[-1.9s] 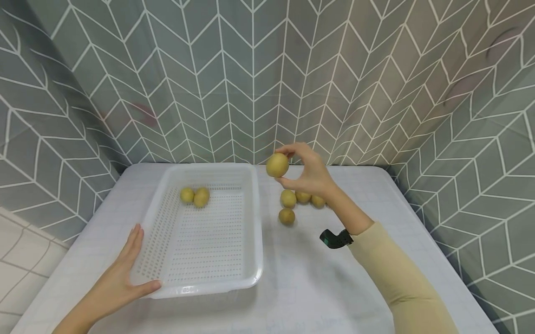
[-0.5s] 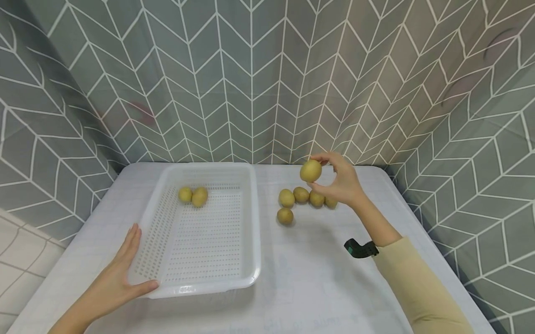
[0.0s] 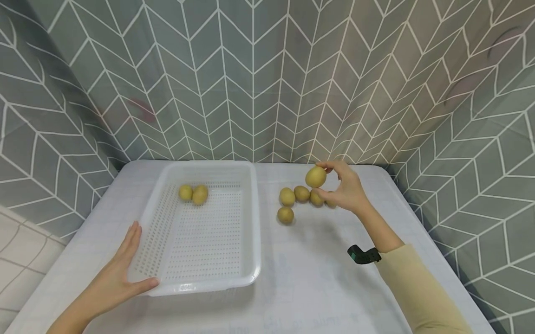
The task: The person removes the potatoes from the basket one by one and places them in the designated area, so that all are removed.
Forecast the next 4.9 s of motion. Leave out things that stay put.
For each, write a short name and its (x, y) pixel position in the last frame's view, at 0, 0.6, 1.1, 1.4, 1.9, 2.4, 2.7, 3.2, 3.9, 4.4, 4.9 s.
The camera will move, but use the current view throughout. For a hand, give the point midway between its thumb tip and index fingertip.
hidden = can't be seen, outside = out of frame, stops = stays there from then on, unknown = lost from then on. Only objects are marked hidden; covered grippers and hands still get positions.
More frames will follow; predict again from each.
yellow potato: (316, 176) (312, 193) (308, 211) (306, 214) stops
right hand: (316, 178) (311, 195) (306, 214) (306, 215) (305, 208) (301, 192) (296, 190) (285, 187) (267, 188) (248, 187) (233, 185)

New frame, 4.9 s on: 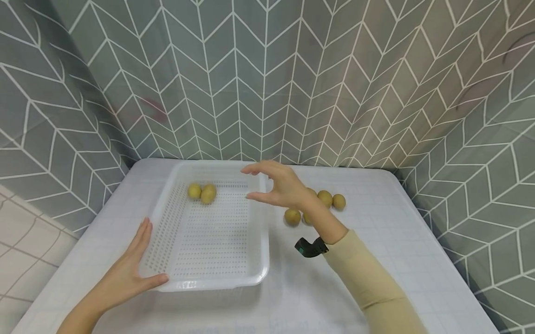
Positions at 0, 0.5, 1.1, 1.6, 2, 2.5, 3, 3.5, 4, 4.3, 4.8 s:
right hand: (243, 185) (232, 181) (212, 179) (197, 181) (191, 181) (187, 180) (189, 179) (191, 182) (197, 192) (199, 194) (204, 200)

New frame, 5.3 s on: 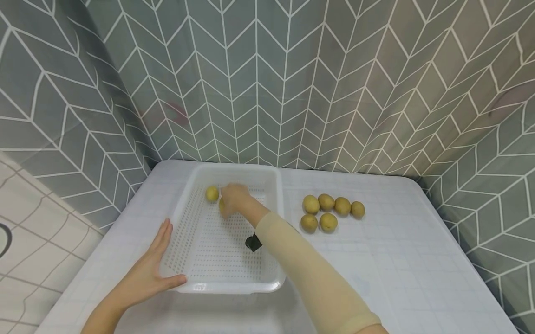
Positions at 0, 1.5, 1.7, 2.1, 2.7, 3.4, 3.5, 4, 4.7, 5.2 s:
oblong yellow potato: (223, 206) (209, 166) (210, 167) (217, 165) (239, 162) (261, 161) (263, 161) (276, 159) (294, 162) (304, 163)
right hand: (223, 210) (204, 167) (205, 168) (212, 166) (235, 162) (257, 160) (260, 161) (274, 159) (292, 162) (303, 163)

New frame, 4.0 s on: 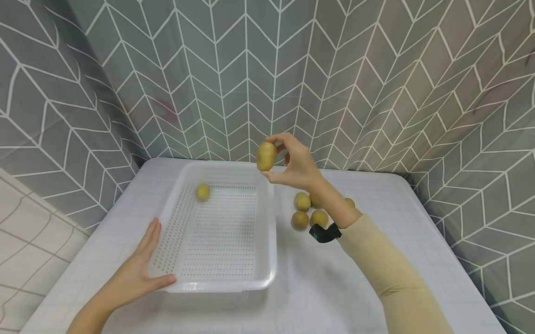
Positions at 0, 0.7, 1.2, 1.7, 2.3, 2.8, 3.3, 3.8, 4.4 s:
oblong yellow potato: (267, 157) (285, 159) (295, 161) (304, 162) (315, 165) (325, 167) (332, 168) (336, 168) (343, 170)
right hand: (265, 157) (283, 159) (294, 161) (303, 162) (316, 166) (325, 168) (333, 168) (336, 169) (343, 171)

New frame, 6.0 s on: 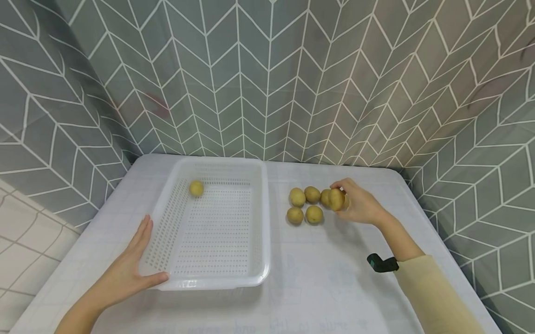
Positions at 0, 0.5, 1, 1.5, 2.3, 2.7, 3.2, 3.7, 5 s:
oblong yellow potato: (336, 199) (334, 213) (332, 219) stops
right hand: (335, 202) (334, 215) (332, 221) (330, 219) (330, 207) (326, 200) (320, 194) (307, 184) (271, 178)

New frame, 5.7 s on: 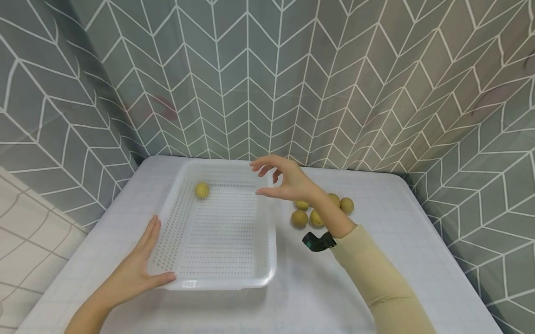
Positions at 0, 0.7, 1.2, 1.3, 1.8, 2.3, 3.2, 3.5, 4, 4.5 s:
right hand: (253, 179) (229, 179) (215, 181) (213, 182) (197, 183) (187, 183) (186, 178) (188, 179) (194, 185) (196, 191)

